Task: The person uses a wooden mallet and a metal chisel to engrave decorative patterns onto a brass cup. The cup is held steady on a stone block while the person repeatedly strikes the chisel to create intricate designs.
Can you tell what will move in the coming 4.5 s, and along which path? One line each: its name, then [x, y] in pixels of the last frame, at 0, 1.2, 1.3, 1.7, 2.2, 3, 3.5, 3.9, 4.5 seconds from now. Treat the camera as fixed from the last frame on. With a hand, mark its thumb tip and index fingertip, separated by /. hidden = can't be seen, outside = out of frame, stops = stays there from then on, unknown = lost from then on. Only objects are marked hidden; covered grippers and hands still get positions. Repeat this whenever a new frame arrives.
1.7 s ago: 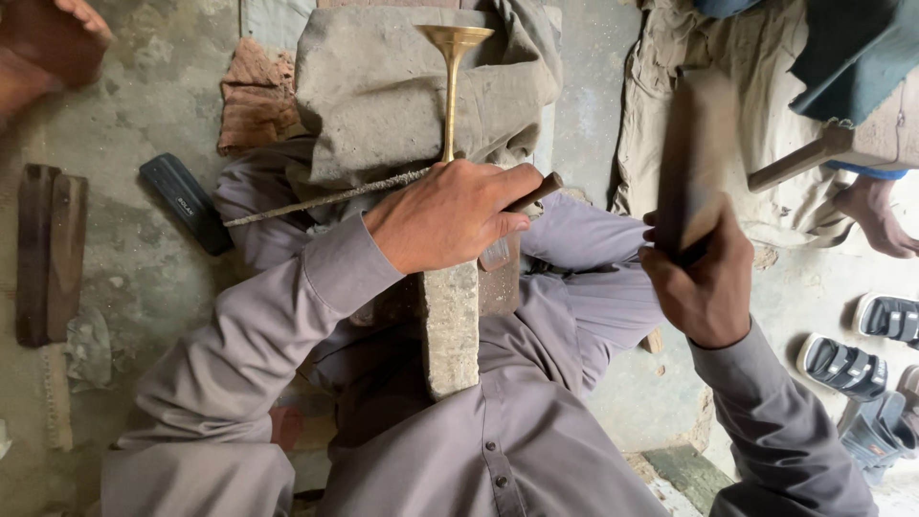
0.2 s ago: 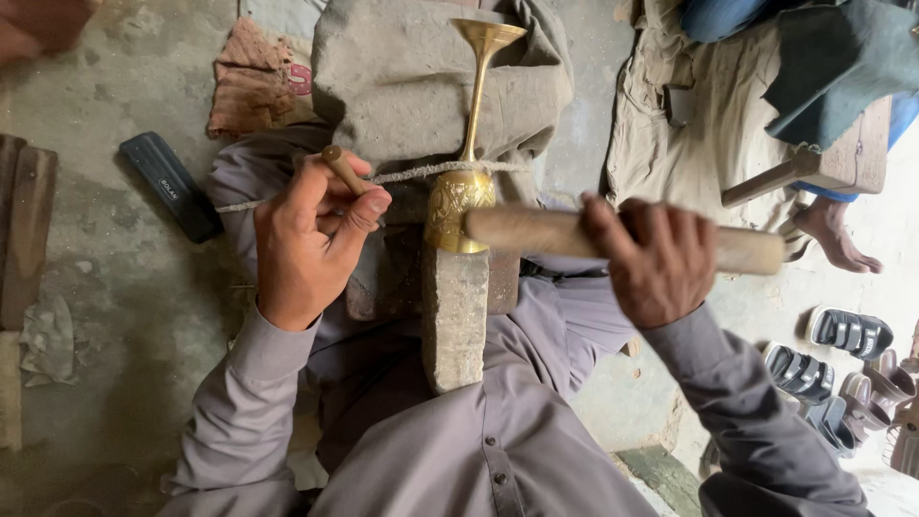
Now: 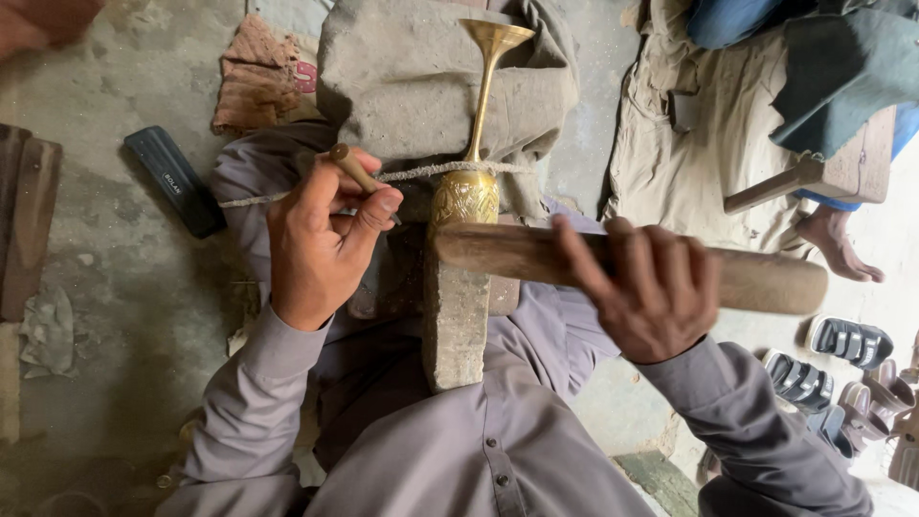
wooden mallet: [625, 267] [686, 201] [676, 206] [675, 211] [682, 207] [677, 219] [699, 205] [702, 206] [718, 178]
metal chisel: [365, 180] [530, 190] [529, 194] [533, 192] [534, 193] [529, 198] stops
left hand: [397, 189]/[376, 169] [514, 217]/[532, 171] [515, 217]/[533, 175] [520, 217]/[524, 183] [518, 217]/[527, 180] [517, 225]/[520, 184] [515, 229]/[520, 194] stops
right hand: [617, 230]/[585, 195] [673, 229]/[689, 185] [679, 223]/[687, 181] [688, 233]/[698, 193] [684, 234]/[686, 198] [692, 235]/[700, 192] [687, 230]/[700, 194] [691, 228]/[706, 189] [687, 231]/[698, 189]

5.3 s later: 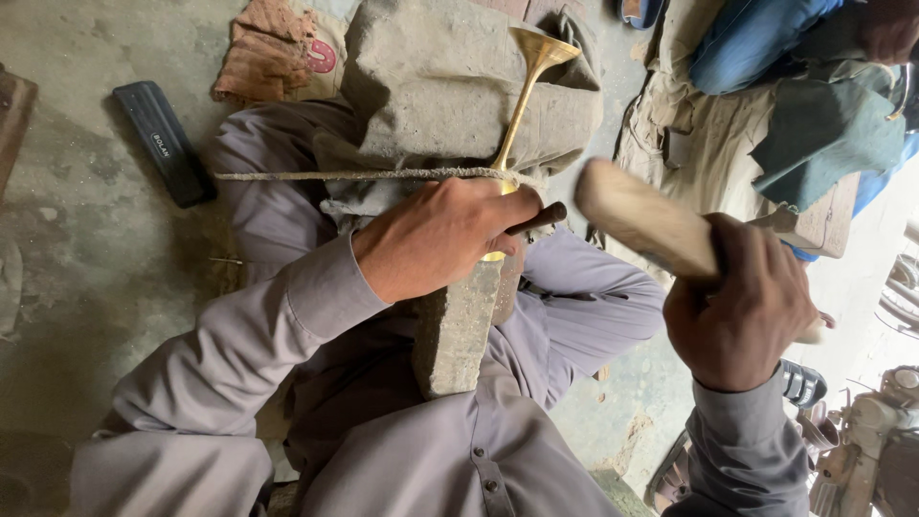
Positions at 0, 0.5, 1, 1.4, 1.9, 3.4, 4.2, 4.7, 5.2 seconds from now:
wooden mallet: [686, 244] [690, 242] [717, 237] [681, 243] [628, 279] [511, 358] [543, 363] [593, 297] [632, 264]
metal chisel: [531, 221] [528, 224] [522, 227] [519, 221] [452, 188] [393, 215] [411, 196] [542, 218] [540, 217]
left hand: [518, 236]/[530, 208] [515, 237]/[533, 208] [509, 236]/[532, 206] [504, 236]/[534, 200] [458, 216]/[449, 185] [424, 238]/[405, 206] [446, 217]/[424, 184] [540, 251]/[542, 203] [533, 247]/[532, 208]
right hand: [696, 256]/[712, 228] [695, 262]/[703, 226] [683, 260]/[713, 213] [691, 248]/[709, 215] [591, 307]/[624, 295] [537, 276]/[531, 271] [550, 373]/[552, 357] [561, 326]/[572, 310] [627, 295]/[651, 261]

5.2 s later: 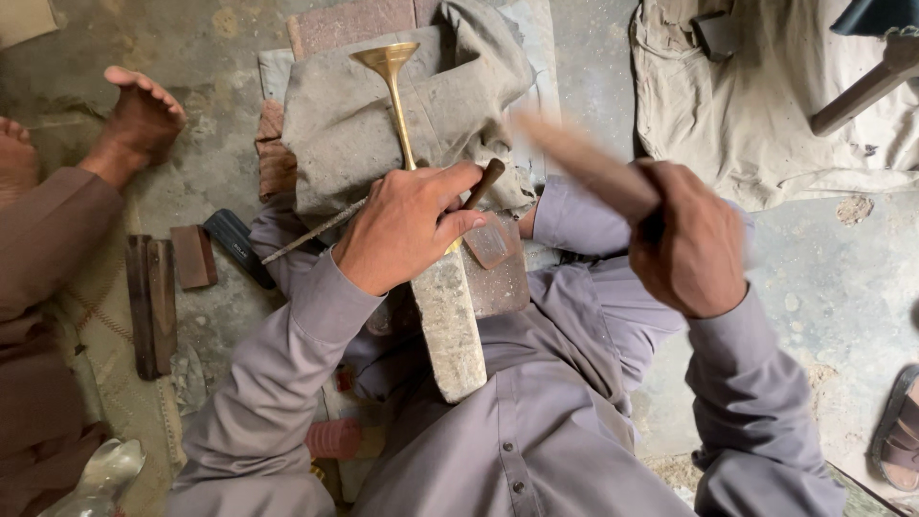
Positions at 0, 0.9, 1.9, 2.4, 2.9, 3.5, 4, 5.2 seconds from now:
wooden mallet: [625, 187] [661, 149] [654, 175] [646, 191] [660, 187] [646, 207] [655, 208] [668, 221]
metal chisel: [480, 190] [486, 193] [489, 196] [492, 203] [492, 204] [490, 212] [487, 221] [485, 225]
left hand: [487, 219]/[468, 185] [488, 226]/[476, 185] [490, 227]/[481, 189] [492, 234]/[480, 199] [490, 237]/[480, 201] [490, 241]/[487, 201] [487, 248]/[492, 211] [476, 254]/[492, 218]
right hand: [639, 222]/[645, 175] [639, 224]/[647, 185] [649, 232]/[655, 191] [644, 235]/[655, 199] [651, 238]/[661, 195] [669, 223]/[671, 188] [658, 226]/[664, 191] [653, 230]/[661, 202]

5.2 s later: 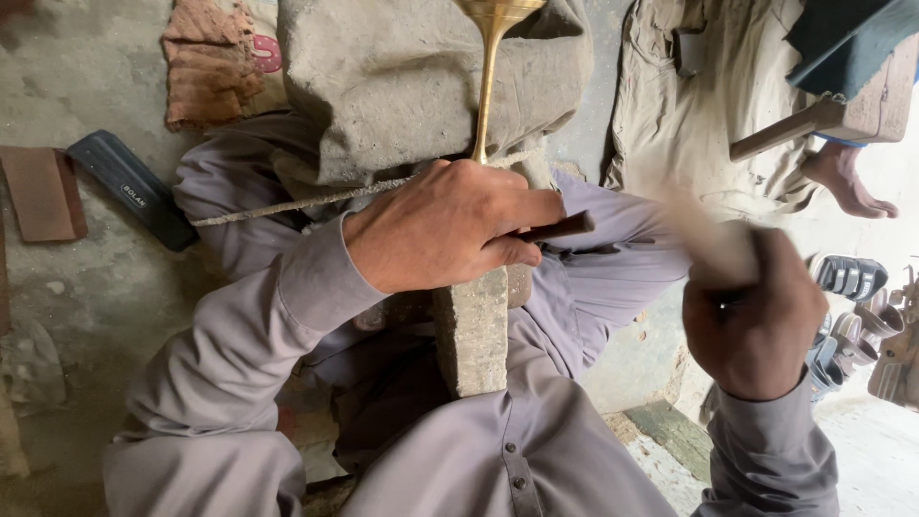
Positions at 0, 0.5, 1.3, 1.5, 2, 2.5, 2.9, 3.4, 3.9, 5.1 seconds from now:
wooden mallet: [721, 251] [717, 247] [711, 229] [666, 232] [632, 254] [632, 253] [621, 246] [650, 141] [616, 101] [606, 123]
metal chisel: [551, 230] [553, 233] [437, 210] [299, 239] [344, 167] [388, 246] [358, 97] [496, 94] [492, 99] [506, 108]
white rope: [359, 191] [359, 191] [359, 191] [359, 191] [389, 153] [430, 242] [441, 265] stops
left hand: [546, 267]/[551, 219] [543, 272]/[553, 222] [464, 242]/[450, 226] [349, 247]/[328, 232] [358, 184]/[339, 153] [412, 242]/[404, 208] [421, 154]/[379, 105] [492, 156]/[478, 110] [485, 162]/[471, 117] [489, 169]/[476, 118]
right hand: [711, 260]/[732, 236] [713, 257]/[730, 230] [693, 271]/[715, 249] [635, 278]/[654, 262] [608, 282]/[612, 268] [603, 279]/[606, 266] [596, 265]/[606, 255] [615, 203]/[637, 154] [636, 146]/[640, 87] [639, 161]/[640, 106]

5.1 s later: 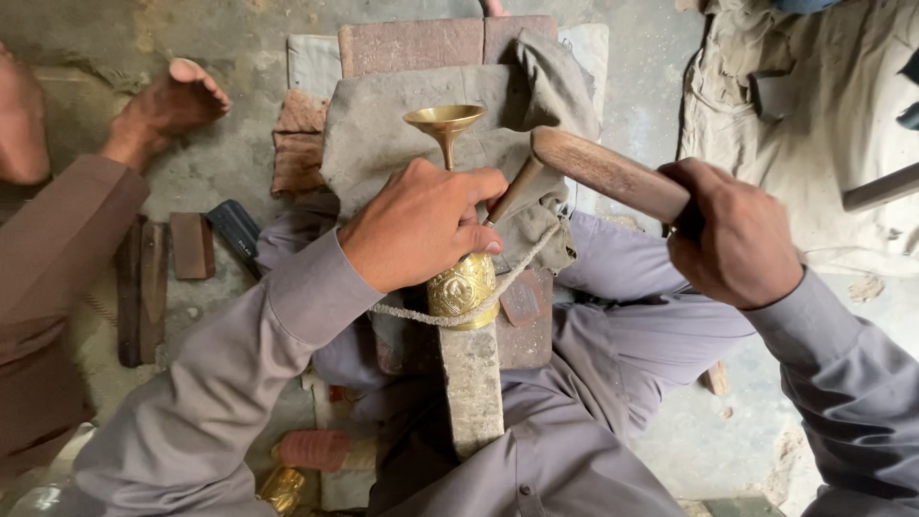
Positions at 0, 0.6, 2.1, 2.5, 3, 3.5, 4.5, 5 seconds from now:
wooden mallet: [639, 187] [675, 162] [692, 173] [702, 173] [664, 192] [609, 356] [577, 369] [577, 369]
metal chisel: [514, 191] [515, 193] [511, 197] [519, 200] [508, 199] [355, 236] [381, 266] [389, 225]
engraved brass goblet: [462, 273] [462, 273] [462, 273] [462, 273] [462, 273] [462, 273] [455, 236] [451, 266]
left hand: [502, 240]/[489, 200] [507, 244]/[495, 205] [504, 250]/[491, 205] [507, 253]/[499, 207] [500, 249]/[493, 205] [390, 252]/[381, 237] [410, 280]/[390, 265] [426, 243]/[396, 221]
right hand: [678, 222]/[674, 169] [688, 214]/[683, 163] [693, 212]/[699, 161] [694, 214]/[697, 168] [690, 238]/[692, 186] [607, 344]/[629, 319] [423, 116]/[429, 85] [574, 300]/[594, 292]

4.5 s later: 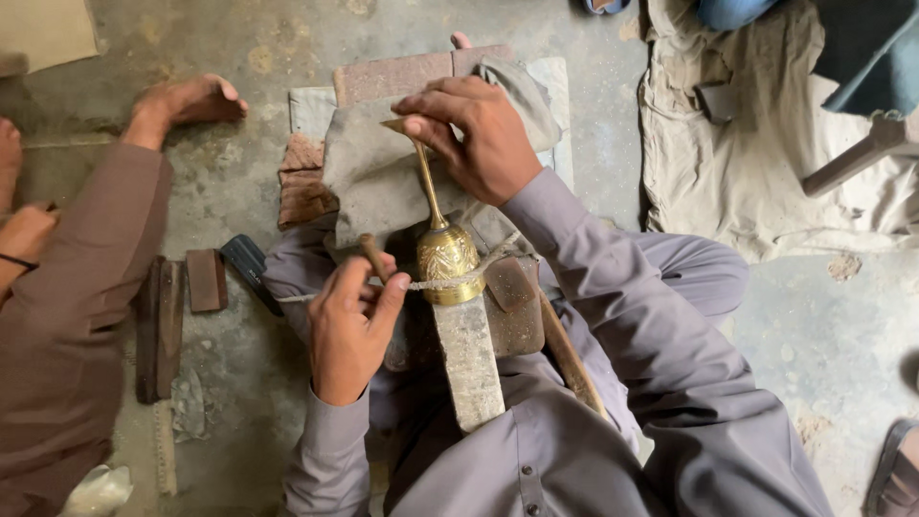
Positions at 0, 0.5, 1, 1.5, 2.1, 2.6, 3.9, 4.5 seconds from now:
wooden mallet: [569, 359] [569, 359] [624, 347] [657, 154] [588, 131] [584, 126] [586, 137] [578, 153]
metal chisel: [378, 263] [382, 220] [418, 181] [445, 182] [443, 175] [447, 182] [451, 188] [452, 192]
engraved brass goblet: [441, 230] [438, 262] stops
left hand: [404, 273]/[386, 263] [415, 233]/[388, 219] [449, 204]/[423, 188] [461, 211]/[432, 185] [458, 208]/[433, 174] [461, 213]/[435, 186] [464, 219]/[441, 192] [463, 226]/[444, 195]
right hand: [406, 131]/[409, 107] [562, 301]/[581, 293] [620, 364]/[614, 328] [630, 237]/[636, 188] [612, 160]/[588, 126] [621, 164]/[600, 131] [622, 188]/[613, 142] [635, 189]/[616, 150]

